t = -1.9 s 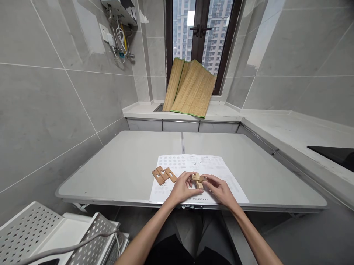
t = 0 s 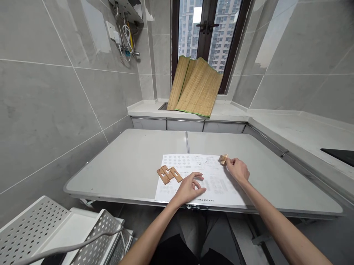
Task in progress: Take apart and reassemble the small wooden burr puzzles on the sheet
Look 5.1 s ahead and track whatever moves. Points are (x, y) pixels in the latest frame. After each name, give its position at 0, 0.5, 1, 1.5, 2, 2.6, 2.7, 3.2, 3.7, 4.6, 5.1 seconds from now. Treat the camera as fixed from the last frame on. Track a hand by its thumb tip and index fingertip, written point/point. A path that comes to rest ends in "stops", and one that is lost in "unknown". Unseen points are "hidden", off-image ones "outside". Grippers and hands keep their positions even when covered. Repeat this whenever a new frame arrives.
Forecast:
flat notched wooden piece: (163, 176) (163, 176) (166, 176) (170, 176) (175, 175) (189, 178) (194, 180) (186, 179) (185, 173) (191, 169) (195, 170)
flat notched wooden piece: (168, 172) (168, 172) (171, 173) (174, 173) hidden hidden hidden (203, 180) stops
flat wooden piece with slot: (176, 174) (176, 174) (176, 174) (177, 173) (180, 173) (195, 176) (199, 177) (201, 179) (203, 175) (203, 168) (204, 168)
left hand: (205, 190)/(203, 177) (205, 188)/(204, 178) (183, 181)/(179, 169) (179, 180)/(172, 163) (184, 181)/(181, 166) (200, 185)/(197, 169) (205, 187)/(201, 170) (192, 190)/(189, 171) (182, 178)/(180, 177) (188, 171)/(188, 178) (192, 173)/(192, 180)
right hand: (228, 160)/(229, 165) (219, 172)/(220, 179) (214, 178)/(218, 187) (214, 178)/(217, 186) (214, 178)/(218, 186) (203, 190)/(198, 183) (205, 187)/(200, 183) (200, 187)/(198, 176) (209, 182)/(207, 180) (209, 172)/(204, 175) (209, 172)/(204, 175)

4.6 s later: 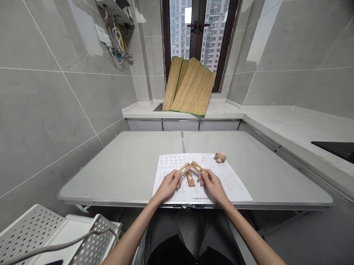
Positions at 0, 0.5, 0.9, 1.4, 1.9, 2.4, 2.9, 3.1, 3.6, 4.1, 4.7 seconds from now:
flat notched wooden piece: (184, 169) (188, 170) (178, 168) (191, 171) (192, 172) (192, 173) (192, 173) (192, 173) (192, 172) (192, 172) (185, 167)
flat wooden piece with slot: (197, 168) (198, 168) (196, 168) (197, 168) (198, 168) (193, 172) (195, 171) (195, 172) (190, 175) (190, 175) (184, 171)
left hand: (181, 172)/(183, 179) (186, 173)/(186, 180) (177, 170)/(177, 176) (189, 172)/(188, 180) (190, 174)/(190, 180) (189, 174)/(189, 181) (191, 176)/(191, 182) (190, 177)/(190, 183) (190, 176)/(192, 182) (190, 178)/(193, 182) (185, 173)/(186, 178)
right hand: (203, 171)/(198, 175) (203, 171)/(199, 174) (202, 172)/(198, 176) (202, 172)/(197, 170) (200, 176)/(197, 166) (197, 181)/(192, 169) (198, 180)/(194, 169) (199, 180)/(194, 170) (196, 182)/(191, 174) (195, 184)/(192, 177) (187, 188)/(189, 170)

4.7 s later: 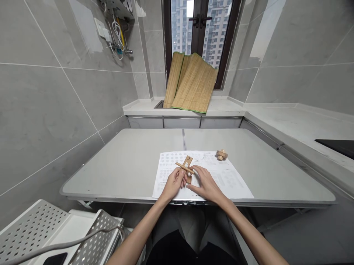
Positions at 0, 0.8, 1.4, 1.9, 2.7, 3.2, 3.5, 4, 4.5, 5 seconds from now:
flat notched wooden piece: (186, 164) (183, 161) (187, 164) (189, 167) (218, 160) (230, 162) (231, 162) (231, 165) stops
flat notched wooden piece: (188, 179) (186, 173) (189, 174) (190, 172) (219, 166) (232, 167) (232, 167) (229, 165) stops
flat wooden piece with slot: (185, 168) (182, 167) (183, 169) (189, 172) (218, 164) (232, 166) stops
left hand: (186, 170)/(187, 175) (185, 170)/(187, 170) (188, 173)/(189, 175) (193, 178)/(191, 186) (194, 180)/(195, 183) (194, 181)/(195, 184) (194, 181)/(195, 184) (187, 177)/(188, 180) (167, 169)/(168, 172) (166, 168)/(167, 171)
right hand: (188, 185)/(190, 168) (195, 166)/(191, 163) (191, 171)/(191, 165) (189, 174)/(192, 165) (215, 165)/(221, 158) (226, 163)/(239, 161) (227, 161)/(239, 161) (209, 174)/(208, 173) (209, 174)/(209, 176) (209, 173)/(207, 176)

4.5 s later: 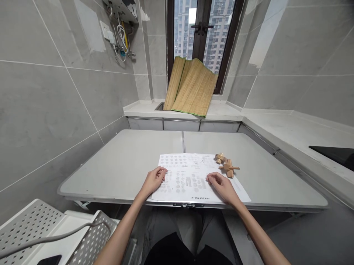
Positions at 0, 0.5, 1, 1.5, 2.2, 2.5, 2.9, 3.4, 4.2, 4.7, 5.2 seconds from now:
small pale wooden burr puzzle: (220, 158) (220, 158) (220, 158) (220, 158) (220, 157) (218, 157) (206, 149) (193, 147) (192, 147) stops
left hand: (167, 171)/(168, 174) (166, 170)/(167, 173) (166, 170)/(167, 173) (166, 170)/(167, 173) (166, 170)/(167, 174) (166, 169)/(167, 173) (173, 163)/(173, 167) (194, 150)/(195, 154) (195, 157)/(193, 150) (195, 159)/(193, 151) (194, 160)/(193, 153)
right hand: (208, 177)/(208, 178) (208, 176)/(206, 178) (208, 177)/(207, 178) (208, 177)/(207, 179) (221, 156)/(222, 156) (219, 158)/(223, 163) (209, 153)/(209, 156) (196, 155)/(192, 152) (195, 155)/(193, 155) stops

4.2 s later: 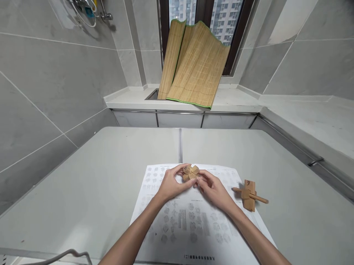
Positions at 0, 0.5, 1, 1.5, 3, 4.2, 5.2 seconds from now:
small pale wooden burr puzzle: (190, 174) (191, 175) (189, 177) (189, 173) (175, 175) (171, 177) (152, 173)
left hand: (195, 180)/(192, 167) (195, 185)/(192, 168) (194, 186)/(192, 172) (185, 184)/(184, 172) (171, 181)/(166, 182) (183, 187)/(177, 168) (179, 179)/(180, 173)
right hand: (196, 178)/(192, 174) (196, 180)/(194, 176) (196, 180)/(192, 175) (198, 176)/(195, 171) (198, 180)/(203, 185) (193, 189)/(187, 182) (251, 191)/(254, 194)

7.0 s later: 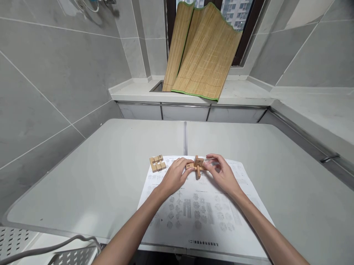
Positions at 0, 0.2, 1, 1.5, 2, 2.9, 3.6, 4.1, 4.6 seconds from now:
flat notched wooden piece: (199, 163) (199, 162) (199, 165) (186, 157) (190, 161) (192, 164) (179, 153) (187, 172) (188, 174)
flat notched wooden piece: (198, 171) (198, 171) (199, 173) (203, 166) (199, 175) stops
flat wooden piece with slot: (196, 167) (200, 167) (200, 170) (191, 161) (195, 165) (202, 172) (214, 165) (211, 167) (207, 173)
left hand: (194, 167)/(196, 165) (193, 168)/(197, 165) (196, 169)/(198, 166) (186, 158)/(185, 160) (191, 159)/(190, 161) (189, 159)/(186, 165) (174, 151)/(173, 158) (189, 161)/(187, 165) (188, 164)/(189, 162)
right hand: (205, 163)/(206, 158) (195, 181)/(201, 152) (192, 183)/(195, 158) (197, 176)/(202, 155) (194, 180)/(195, 165) (195, 180)/(199, 155) (202, 173)/(211, 154) (206, 176)/(209, 155) (202, 181)/(203, 159)

